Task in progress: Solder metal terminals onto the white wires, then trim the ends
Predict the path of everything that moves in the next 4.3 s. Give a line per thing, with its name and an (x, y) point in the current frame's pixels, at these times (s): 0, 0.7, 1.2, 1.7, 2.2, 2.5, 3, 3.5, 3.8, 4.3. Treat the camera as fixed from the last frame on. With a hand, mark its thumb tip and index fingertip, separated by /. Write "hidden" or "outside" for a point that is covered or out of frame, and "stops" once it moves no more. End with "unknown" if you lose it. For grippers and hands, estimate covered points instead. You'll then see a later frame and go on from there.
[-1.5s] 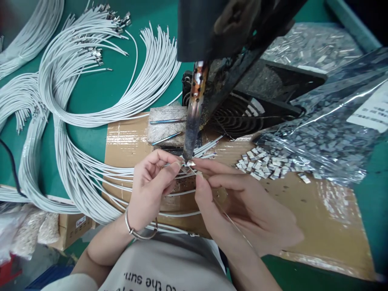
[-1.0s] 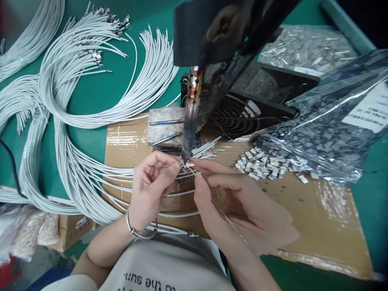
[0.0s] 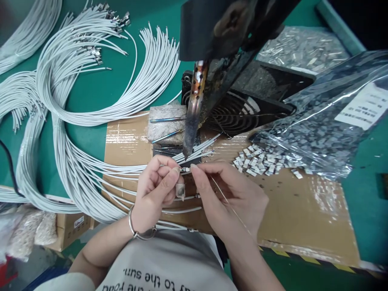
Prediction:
thin silver solder wire: (226, 200) (226, 203) (224, 207) (222, 215) (230, 204) (231, 203) (229, 206) (226, 202) (226, 202) (227, 184)
white cable: (166, 176) (166, 176) (169, 178) (167, 183) (167, 182) (167, 181) (166, 181) (166, 186) (166, 185) (166, 177)
small metal terminal: (187, 170) (187, 172) (189, 175) (187, 182) (190, 178) (190, 178) (188, 177) (188, 173) (188, 174) (187, 171)
left hand: (180, 169)/(177, 172) (183, 159)/(176, 175) (190, 165)/(179, 179) (182, 164)/(176, 181) (184, 176)/(181, 178) (183, 174)/(180, 178) (179, 176)/(179, 176) (180, 177)/(182, 177) (182, 175)/(179, 177) (183, 169)/(178, 173)
right hand: (194, 169)/(193, 178) (194, 172)/(193, 181) (195, 175)/(194, 185) (193, 185)/(193, 188) (197, 174)/(197, 188) (195, 172)/(197, 189) (194, 173)/(195, 189) (188, 174)/(188, 180) (187, 176)/(186, 180) (225, 174)/(218, 166)

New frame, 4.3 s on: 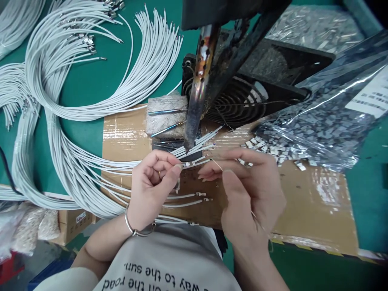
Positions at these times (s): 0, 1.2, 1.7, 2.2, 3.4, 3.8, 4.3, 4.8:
thin silver solder wire: (229, 178) (234, 205) (236, 205) (236, 206) (235, 208) (236, 208) (235, 206) (238, 197)
white cable: (166, 172) (167, 162) (167, 161) (167, 161) (167, 162) (166, 164) (166, 163) (167, 167)
small metal terminal: (188, 165) (191, 153) (192, 153) (192, 153) (190, 155) (191, 157) (190, 156) (190, 161)
left hand: (183, 163)/(179, 168) (191, 156)/(177, 159) (189, 153)/(178, 158) (186, 152)/(178, 160) (184, 153)/(178, 162) (184, 155)/(180, 164) (188, 155)/(177, 162) (184, 156)/(177, 164)
right hand: (227, 167)/(220, 159) (194, 172)/(202, 172) (196, 172)/(204, 172) (195, 172)/(203, 173) (197, 173)/(204, 174) (199, 172)/(204, 175) (199, 172)/(204, 175) (202, 168)/(202, 152)

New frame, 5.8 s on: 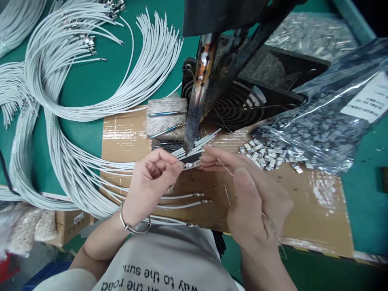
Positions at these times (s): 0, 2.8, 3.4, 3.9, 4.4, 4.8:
thin silver solder wire: (233, 176) (234, 212) stops
small metal terminal: (188, 166) (190, 157) stops
left hand: (183, 162)/(178, 170) (183, 154)/(179, 162) stops
right hand: (228, 169)/(208, 149) (201, 178)/(208, 189) stops

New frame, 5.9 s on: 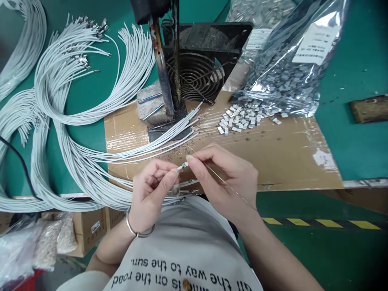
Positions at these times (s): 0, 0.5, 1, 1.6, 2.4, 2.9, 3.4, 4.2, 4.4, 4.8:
thin silver solder wire: (222, 179) (222, 179) (220, 179) (220, 152) (221, 156) (220, 154) (218, 149) stops
white cable: (165, 176) (166, 180) (167, 181) (159, 153) (158, 144) (159, 141) (159, 139) stops
small metal terminal: (186, 164) (187, 166) (184, 165) (180, 143) (177, 133) (177, 127) (177, 123) stops
left hand: (176, 169)/(177, 174) (180, 173)/(178, 174) (180, 172)/(178, 175) (172, 145)/(170, 152) (171, 134)/(169, 139) (171, 134)/(170, 137) (171, 131)/(170, 133) stops
right hand: (190, 157)/(192, 172) (190, 159)/(192, 172) (184, 157)/(190, 170) (211, 138)/(207, 144) (190, 144)/(194, 145) (189, 142)/(194, 143) (190, 136)/(194, 140) stops

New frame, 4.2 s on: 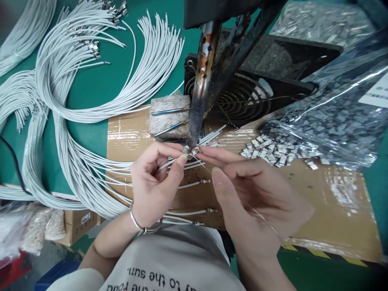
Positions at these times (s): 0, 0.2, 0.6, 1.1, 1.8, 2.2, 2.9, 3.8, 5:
thin silver solder wire: (249, 206) (248, 205) (246, 205) (248, 207) (248, 206) (252, 197) (245, 210) (245, 213) (330, 217)
white cable: (169, 162) (169, 163) (168, 163) (167, 163) (167, 164) (168, 170) (173, 202) (175, 202) hidden
small metal terminal: (195, 150) (196, 150) (195, 151) (195, 151) (195, 151) (195, 160) (197, 184) (199, 186) hidden
left hand: (185, 156)/(184, 161) (185, 156)/(184, 161) (186, 155)/(185, 162) (186, 154)/(185, 162) (186, 154)/(185, 163) (188, 161)/(183, 170) (189, 193)/(187, 197) (191, 195)/(187, 197) (162, 189)/(166, 176)
right hand: (211, 171)/(216, 180) (210, 171)/(216, 181) (210, 169)/(215, 181) (211, 170)/(215, 180) (209, 170)/(215, 180) (220, 163)/(213, 161) (200, 173)/(200, 191) (203, 176)/(201, 191) (375, 186)/(272, 182)

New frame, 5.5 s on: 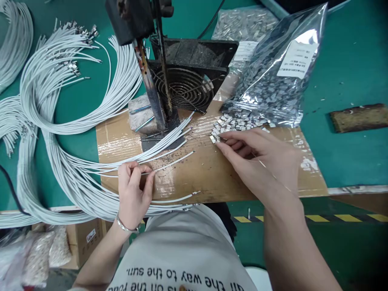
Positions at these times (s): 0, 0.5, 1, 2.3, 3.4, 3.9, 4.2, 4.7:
thin silver solder wire: (267, 169) (265, 169) (227, 185) (231, 184) (227, 184) (235, 176) (226, 179) (224, 183)
white cable: (160, 169) (171, 193) (161, 176) (164, 179) (164, 177) (162, 176) stops
small metal terminal: (218, 141) (218, 155) (183, 169) (189, 179) (186, 173) (196, 165) (186, 168) (187, 167)
left hand: (149, 172)/(150, 171) (190, 189)/(190, 196) (179, 169)/(178, 177) (183, 175)/(176, 182) (181, 172)/(177, 173) (180, 170)/(175, 173) (175, 165)/(172, 170) (175, 165)/(172, 169)
right hand: (219, 143)/(218, 139) (215, 153)/(223, 153) (187, 170)/(180, 171) (188, 174)/(188, 182) (187, 172)/(179, 172) (199, 161)/(191, 160) (188, 167)/(182, 167) (191, 167)/(183, 166)

